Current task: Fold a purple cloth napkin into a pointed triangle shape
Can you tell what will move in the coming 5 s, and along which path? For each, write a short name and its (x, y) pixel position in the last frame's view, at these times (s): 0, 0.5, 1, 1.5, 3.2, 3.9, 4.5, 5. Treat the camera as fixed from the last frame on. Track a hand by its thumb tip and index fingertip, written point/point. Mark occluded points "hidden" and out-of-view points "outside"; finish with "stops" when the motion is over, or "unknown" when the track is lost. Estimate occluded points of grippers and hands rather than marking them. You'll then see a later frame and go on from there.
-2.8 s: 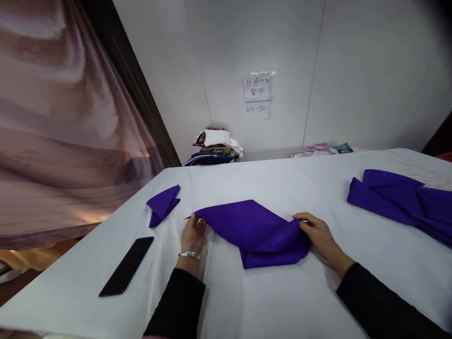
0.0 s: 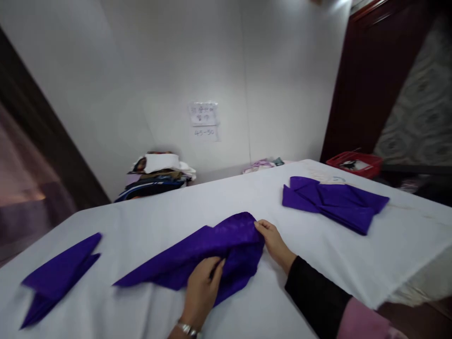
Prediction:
purple cloth napkin: (206, 252) (232, 248) (230, 251) (229, 226) (229, 235) (192, 251) (155, 174) (212, 251)
right hand: (256, 223)/(257, 231) (287, 208)/(288, 216) (291, 179)/(295, 184) (302, 209)/(307, 209) (263, 200)/(265, 196) (255, 211)/(253, 201) (235, 151)/(237, 142) (246, 210)/(251, 202)

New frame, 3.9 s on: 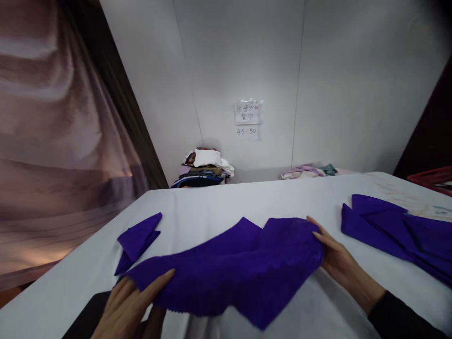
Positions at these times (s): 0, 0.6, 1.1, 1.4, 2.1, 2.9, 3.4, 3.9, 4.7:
purple cloth napkin: (240, 267) (213, 179) (255, 266) (256, 271) (276, 286) (281, 282) (278, 295) (275, 308) (268, 298)
left hand: (159, 297)/(171, 271) (133, 179)/(136, 167) (207, 322)/(212, 334) (222, 330)/(223, 329) outside outside/(261, 328) (200, 310)/(216, 307) (190, 335)/(205, 333) outside/(205, 336)
right hand: (312, 236)/(306, 220) (294, 158)/(294, 146) (295, 228)/(298, 216) (312, 270)/(310, 241) (361, 288)/(349, 270) outside unknown

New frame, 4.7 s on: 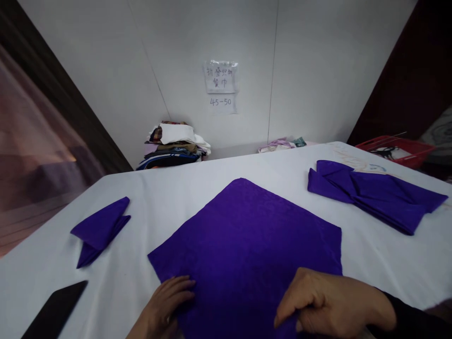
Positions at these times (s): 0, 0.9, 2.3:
purple cloth napkin: (249, 250) (239, 218) (235, 219)
left hand: (181, 308)/(193, 295) (180, 233)/(179, 225) (170, 233)/(168, 231)
right hand: (296, 329)/(274, 333) (248, 182)/(246, 183) (238, 191)/(237, 184)

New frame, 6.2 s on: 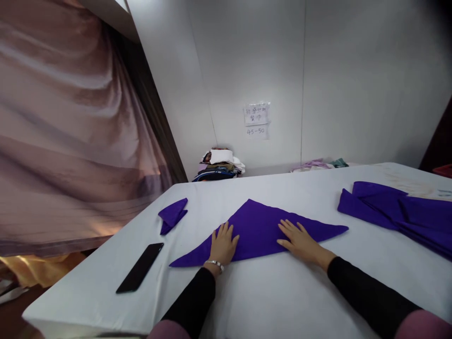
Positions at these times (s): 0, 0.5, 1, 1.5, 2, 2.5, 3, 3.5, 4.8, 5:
left hand: (237, 237)/(233, 227) (224, 230)/(222, 227) (219, 231)/(219, 231) (217, 231)/(216, 235) (213, 235)/(214, 233) (240, 243)/(235, 230) unknown
right hand: (278, 241)/(277, 225) (284, 241)/(282, 227) (284, 240)/(284, 229) (285, 234)/(286, 223) (261, 237)/(261, 223) (260, 233)/(260, 222) (319, 233)/(317, 221) (271, 260)/(265, 237) (319, 260)/(312, 238) (321, 259)/(312, 239)

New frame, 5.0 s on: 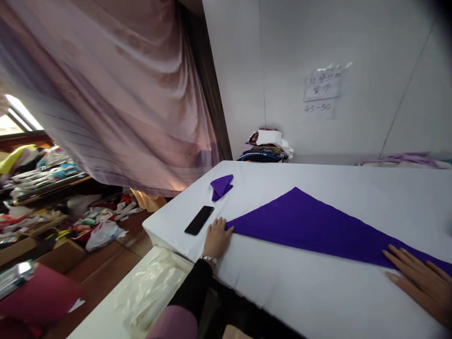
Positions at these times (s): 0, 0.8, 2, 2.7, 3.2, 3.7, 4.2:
purple cloth napkin: (304, 223) (299, 220) (297, 219) (305, 204) (305, 204) (305, 204) (309, 206)
left hand: (232, 229)/(229, 221) (232, 216)/(230, 214) (272, 199)/(271, 199) unknown
right hand: (390, 281)/(380, 253) (324, 261)/(315, 239) (333, 205)/(335, 208) (317, 225)/(316, 213) (318, 237)/(316, 221) (428, 271)/(428, 254) outside/(449, 253)

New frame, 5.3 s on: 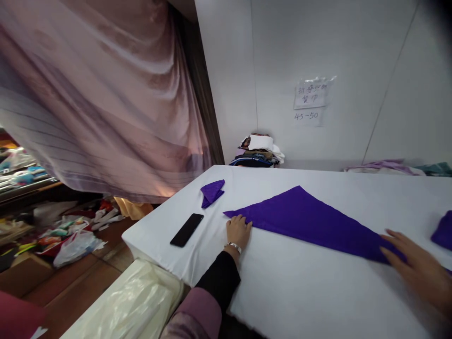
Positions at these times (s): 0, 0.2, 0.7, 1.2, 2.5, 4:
left hand: (250, 222)/(247, 219) (255, 222)/(252, 218) (305, 238)/(299, 223) (253, 222)/(244, 212) (292, 229)/(287, 216) unknown
right hand: (368, 251)/(363, 236) (318, 252)/(313, 232) (304, 261)/(297, 240) (303, 261)/(297, 240) (311, 255)/(306, 233) (367, 256)/(369, 239)

